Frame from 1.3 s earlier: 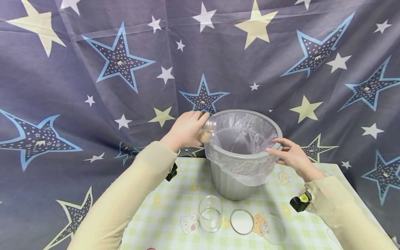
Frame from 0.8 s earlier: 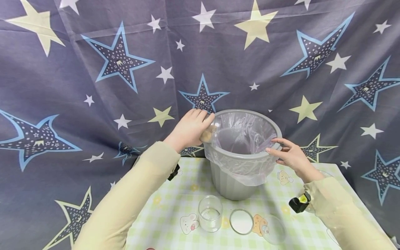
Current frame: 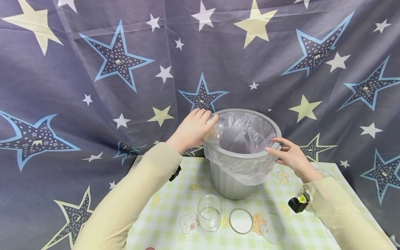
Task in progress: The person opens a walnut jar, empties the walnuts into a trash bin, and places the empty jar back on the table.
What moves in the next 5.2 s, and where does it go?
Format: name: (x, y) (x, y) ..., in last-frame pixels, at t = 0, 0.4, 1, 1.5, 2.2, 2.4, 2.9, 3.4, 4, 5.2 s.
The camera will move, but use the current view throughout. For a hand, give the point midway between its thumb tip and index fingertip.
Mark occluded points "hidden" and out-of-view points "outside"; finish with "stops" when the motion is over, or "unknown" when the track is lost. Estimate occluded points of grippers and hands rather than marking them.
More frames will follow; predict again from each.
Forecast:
small clear plastic jar: (212, 131) (213, 130) (217, 131) (217, 130) (209, 132) (203, 134) (193, 140) (188, 143) (181, 149) (175, 185)
left hand: (205, 128) (204, 126) (212, 121) (209, 121) (199, 128) (195, 131) (187, 139) (181, 143) (175, 149) (171, 183)

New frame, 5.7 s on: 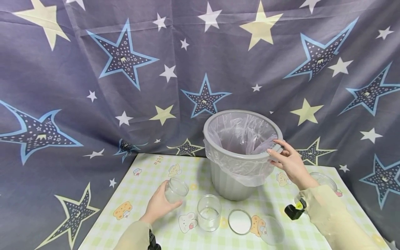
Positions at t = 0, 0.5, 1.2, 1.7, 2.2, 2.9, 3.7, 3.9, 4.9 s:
small clear plastic jar: (176, 191) (179, 194) (182, 198) (180, 200) (174, 205) (170, 209) stops
left hand: (171, 190) (174, 192) (176, 196) (174, 196) (169, 201) (164, 207) (154, 206) (154, 200) (180, 194)
right hand: (264, 144) (264, 144) (264, 144) (264, 144) (264, 144) (265, 144) (265, 144) (265, 144) (277, 173)

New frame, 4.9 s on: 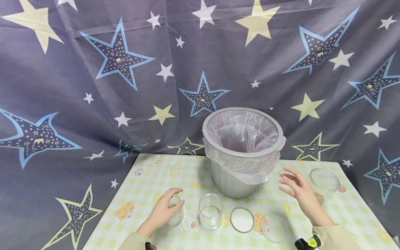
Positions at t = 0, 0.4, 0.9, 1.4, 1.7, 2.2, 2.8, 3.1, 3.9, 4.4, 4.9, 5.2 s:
clear plastic walnut jar: (321, 190) (321, 190) (321, 190) (321, 190) (321, 190) (317, 189) (315, 188) (315, 187) (310, 190) (301, 193) (289, 201) (277, 203)
clear plastic jar lid: (325, 179) (325, 179) (325, 179) (325, 179) (325, 179) (325, 179) (321, 176) (320, 176) (313, 180) (300, 183) (285, 192) (273, 196)
left hand: (180, 194) (190, 198) (200, 199) (206, 201) (213, 203) (222, 203) (229, 203) (232, 205) (237, 207) (238, 206) (244, 203) (247, 203)
right hand: (277, 171) (292, 190) (316, 201) (324, 198) (321, 194) (314, 191) (310, 187) (308, 188) (301, 192) (295, 197) (285, 204) (274, 207)

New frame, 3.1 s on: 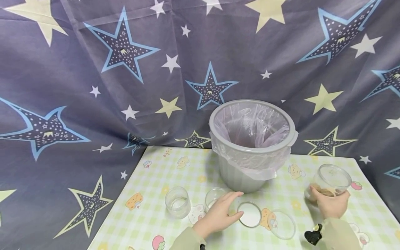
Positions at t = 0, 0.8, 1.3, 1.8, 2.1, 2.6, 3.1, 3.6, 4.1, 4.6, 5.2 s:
clear plastic walnut jar: (327, 185) (322, 189) (313, 192) (299, 199) (286, 202) (270, 205) (263, 207) (261, 207) (259, 206) (257, 203) (257, 207)
clear plastic jar lid: (334, 176) (324, 179) (310, 182) (293, 192) (280, 196) (262, 201) (255, 203) (252, 201) (251, 199) (247, 197) (245, 202)
left hand: (239, 201) (244, 203) (245, 202) (251, 200) (254, 200) (258, 205) (257, 208) (255, 204) (253, 199) (250, 190) (245, 205)
right hand: (320, 185) (312, 190) (305, 194) (294, 202) (283, 205) (266, 207) (259, 207) (256, 206) (254, 205) (253, 203) (255, 206)

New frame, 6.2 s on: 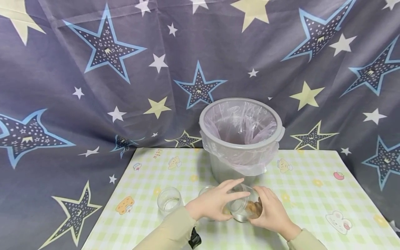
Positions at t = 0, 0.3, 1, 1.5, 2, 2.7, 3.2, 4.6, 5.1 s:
clear plastic walnut jar: (248, 203) (247, 203) (248, 204) (249, 204) (249, 205) (250, 202) (263, 197) (267, 196) (268, 195)
clear plastic jar lid: (236, 199) (235, 198) (235, 199) (236, 199) (235, 201) (228, 202) (232, 219) (240, 239) (237, 240)
left hand: (235, 204) (235, 200) (236, 197) (234, 202) (234, 203) (230, 199) (232, 217) (238, 235) (234, 233)
right hand: (245, 202) (244, 202) (244, 202) (245, 202) (245, 204) (247, 202) (259, 198) (263, 198) (265, 198)

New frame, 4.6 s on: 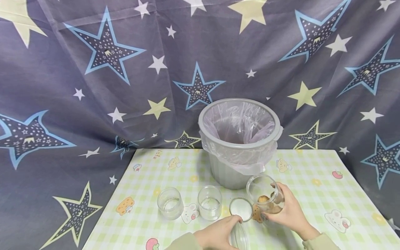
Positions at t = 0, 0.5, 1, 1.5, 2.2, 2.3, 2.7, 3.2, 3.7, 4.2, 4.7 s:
clear plastic walnut jar: (266, 194) (267, 194) (269, 193) (269, 194) (269, 194) (270, 194) (271, 194) (272, 193) (274, 193) (275, 193) (280, 189)
left hand: (237, 234) (234, 232) (230, 237) (228, 238) (230, 228) (231, 223) (228, 202) (199, 149) (194, 133) (200, 128) (205, 129)
right hand: (262, 197) (264, 197) (266, 196) (266, 197) (267, 198) (267, 198) (267, 198) (268, 197) (270, 197) (270, 196) (275, 192)

